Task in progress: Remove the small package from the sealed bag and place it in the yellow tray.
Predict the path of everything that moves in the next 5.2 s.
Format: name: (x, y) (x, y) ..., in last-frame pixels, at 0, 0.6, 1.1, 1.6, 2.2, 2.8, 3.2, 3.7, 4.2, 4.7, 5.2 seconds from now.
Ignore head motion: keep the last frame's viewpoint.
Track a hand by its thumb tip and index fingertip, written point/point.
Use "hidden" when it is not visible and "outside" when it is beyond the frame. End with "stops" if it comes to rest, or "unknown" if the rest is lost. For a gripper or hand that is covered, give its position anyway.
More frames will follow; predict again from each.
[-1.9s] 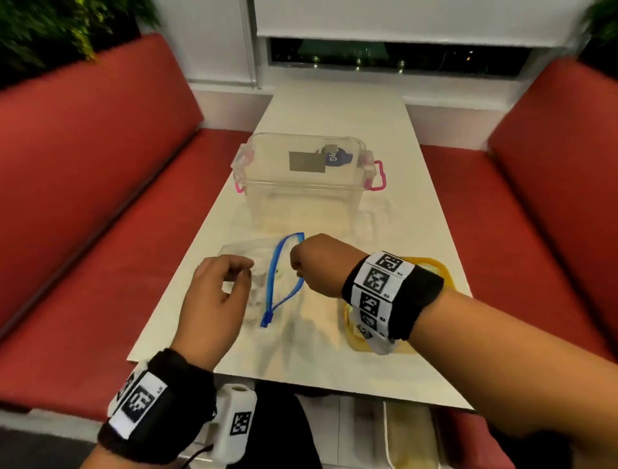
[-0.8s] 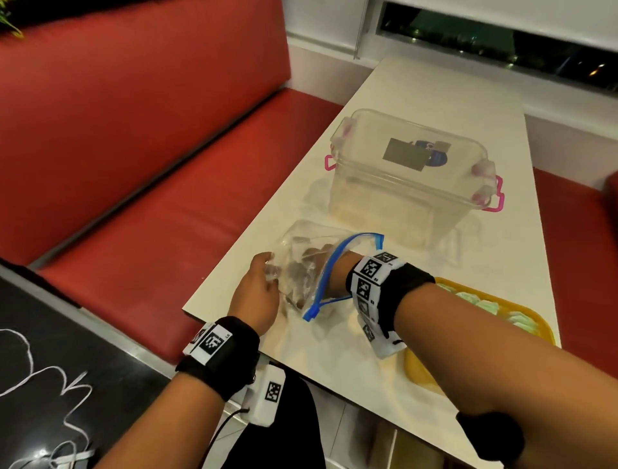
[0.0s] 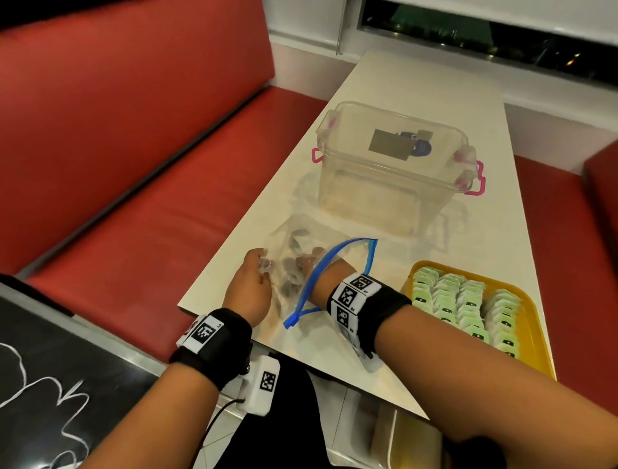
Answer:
clear zip bag with blue seal: (305, 270) (296, 263) (324, 262) stops
tea bag with green tag: hidden (355, 258) (473, 295) (526, 312) (568, 327) (556, 293) (558, 294) (556, 293) (564, 327) (535, 372) (531, 370)
tea bag with green tag: hidden (344, 261) (440, 284) (484, 303) (501, 329) (538, 333) (529, 330) (524, 327) (497, 333) (467, 314) (485, 321)
left hand: (261, 274)/(265, 252) (257, 274)/(261, 252) (392, 251)/(400, 243) (481, 287)/(490, 287) (507, 311)/(516, 323) (531, 311)/(538, 314) (527, 312)/(531, 312) (527, 309)/(535, 308) (514, 330)/(507, 335) (476, 310)/(486, 310) (480, 310)/(493, 272)
right hand: (299, 275)/(305, 277) (353, 270)/(355, 261) (433, 292)/(444, 285) (518, 311)/(521, 305) (560, 308)/(550, 306) (565, 306)/(560, 301) (559, 306)/(556, 302) (545, 308)/(545, 306) (547, 313)/(547, 303) (524, 360)/(519, 355) (525, 338)/(521, 326)

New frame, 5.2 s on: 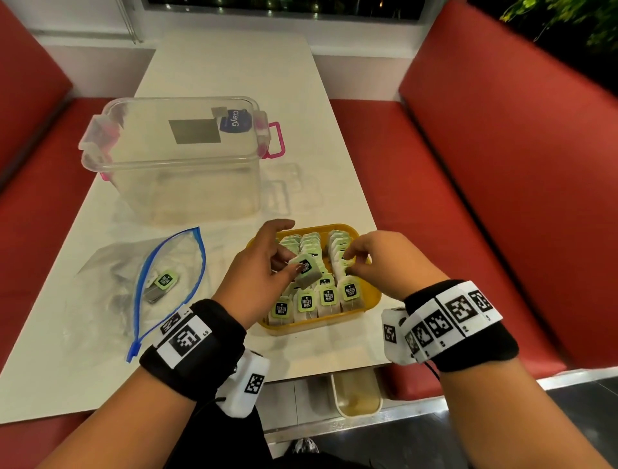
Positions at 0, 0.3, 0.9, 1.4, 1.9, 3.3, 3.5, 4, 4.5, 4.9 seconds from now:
clear zip bag with blue seal: (135, 290) (135, 290) (135, 290) (135, 290) (135, 290) (135, 290) (136, 295) (145, 302) (138, 295) (112, 296)
tea bag with green tag: (305, 271) (322, 256) (332, 256) (352, 295) (348, 298) hidden hidden hidden hidden hidden
tea bag with green tag: (161, 285) (161, 285) (161, 285) (161, 285) (161, 285) (144, 287) hidden hidden hidden (132, 266)
left hand: (299, 263)/(296, 226) (318, 250)/(312, 211) (322, 264)/(322, 258) (267, 262)/(264, 258) (253, 276)/(249, 262) (69, 304)/(57, 302) (94, 318)/(82, 305) (87, 328)/(111, 317) (74, 327)/(91, 312) (67, 331)/(79, 316)
right hand: (346, 267)/(344, 258) (331, 264)/(331, 262) (340, 252)/(338, 250) (352, 288)/(342, 282) (360, 282)/(349, 282) (169, 286)/(158, 271) (146, 312)/(168, 288) (154, 315)/(136, 289) (135, 304)/(162, 284) (135, 275)/(141, 274)

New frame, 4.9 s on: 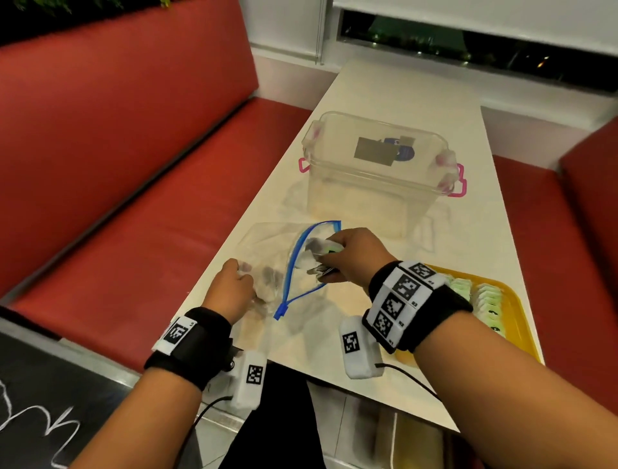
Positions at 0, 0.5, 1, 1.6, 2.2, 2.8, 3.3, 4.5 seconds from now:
clear zip bag with blue seal: (278, 265) (300, 263) stops
tea bag with green tag: (326, 250) (390, 242) (402, 266) (416, 263) (447, 268) (456, 269) (476, 273) (503, 365)
tea bag with green tag: hidden hidden hidden hidden (405, 277) (411, 298) (431, 286) (429, 296)
left hand: (243, 279)/(251, 271) (315, 215)/(319, 203) (395, 245)/(407, 256) (402, 238)/(424, 250) (400, 257)/(403, 252) (442, 273)/(445, 278) (468, 287)/(465, 283) (456, 300)/(455, 294)
right hand: (316, 258)/(319, 258) (384, 244)/(382, 241) (393, 266)/(400, 239) (426, 270)/(425, 263) (455, 264)/(457, 264) (477, 260)/(468, 251) (483, 266)/(487, 251) (514, 357)/(491, 354)

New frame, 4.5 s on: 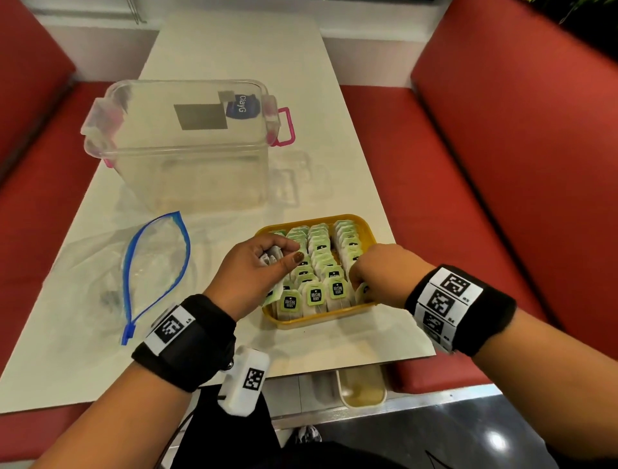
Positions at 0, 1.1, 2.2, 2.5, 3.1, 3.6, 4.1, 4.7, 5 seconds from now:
tea bag with green tag: (273, 259) (294, 246) (327, 288) (317, 300) hidden hidden hidden hidden hidden
tea bag with green tag: (273, 291) (271, 266) (266, 271) (246, 282) (250, 278) (285, 270) (308, 258) (311, 258) (330, 273)
tea bag with green tag: hidden hidden hidden hidden (254, 295) (274, 291) (288, 297) (289, 294) (293, 295)
left hand: (298, 254)/(298, 247) (279, 218)/(294, 234) (291, 265)/(288, 268) (273, 275)/(256, 266) (259, 262)/(271, 260) (280, 250)/(284, 254) (304, 276)/(308, 267) (310, 273)/(306, 274) (313, 277)/(314, 272)
right hand: (369, 281)/(354, 286) (306, 244)/(313, 254) (326, 287)/(330, 285) (315, 301)/(307, 286) (293, 272)/(281, 268) (303, 257)/(301, 258) (311, 261)/(311, 243) (314, 263)/(316, 240) (323, 271)/(328, 268)

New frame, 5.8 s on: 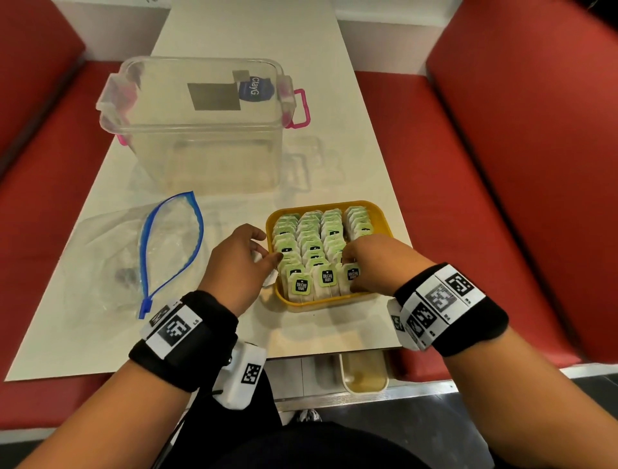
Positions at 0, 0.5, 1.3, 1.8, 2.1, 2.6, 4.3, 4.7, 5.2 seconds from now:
clear zip bag with blue seal: (135, 255) (135, 255) (135, 255) (135, 255) (135, 255) (135, 255) (143, 272) (145, 260) (148, 267)
tea bag with green tag: (351, 278) (368, 282) (368, 282) hidden hidden hidden hidden hidden hidden
tea bag with green tag: (267, 272) (287, 246) (318, 252) (308, 247) (302, 279) (300, 285) hidden hidden hidden
tea bag with green tag: (127, 276) (127, 276) (127, 276) (127, 276) (127, 276) (127, 276) (141, 289) (174, 258) (242, 230)
left hand: (279, 251)/(264, 235) (283, 235)/(290, 222) (302, 236)/(321, 245) (297, 258)/(299, 239) (268, 245)/(261, 237) (268, 258)/(266, 248) (93, 297)/(89, 280) (82, 297)/(84, 279) (148, 224)/(160, 239)
right hand: (352, 281)/(343, 263) (308, 239)/(317, 246) (334, 233)/(325, 230) (308, 242)/(308, 235) (303, 268)/(297, 264) (302, 262)/(291, 264) (148, 283)/(155, 281) (176, 264)/(189, 245) (246, 237)/(261, 218)

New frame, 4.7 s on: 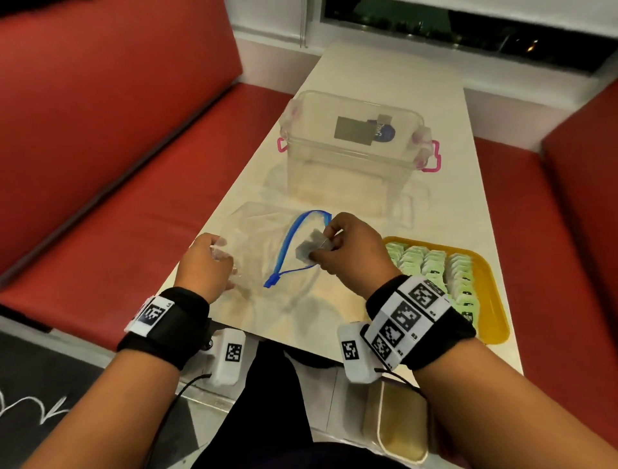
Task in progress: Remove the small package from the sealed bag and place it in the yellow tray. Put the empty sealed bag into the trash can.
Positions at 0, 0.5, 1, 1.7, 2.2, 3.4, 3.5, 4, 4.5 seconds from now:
clear zip bag with blue seal: (273, 244) (287, 245) stops
tea bag with green tag: (313, 248) (388, 243) (426, 254) (486, 267) (492, 296) hidden hidden hidden hidden
left hand: (224, 256)/(229, 243) (312, 215)/(310, 230) (404, 228)/(410, 241) (451, 281)/(453, 270) (438, 271)/(436, 266) (378, 272)/(379, 260) (378, 267)/(378, 257) (350, 285)/(335, 242) (249, 275)/(254, 270)
right hand: (310, 254)/(324, 242) (381, 249)/(400, 237) (440, 270)/(436, 249) (486, 266)/(487, 263) (479, 300)/(486, 299) (497, 304)/(502, 298) (499, 303)/(502, 296) (479, 268)/(486, 253) (299, 267)/(288, 248)

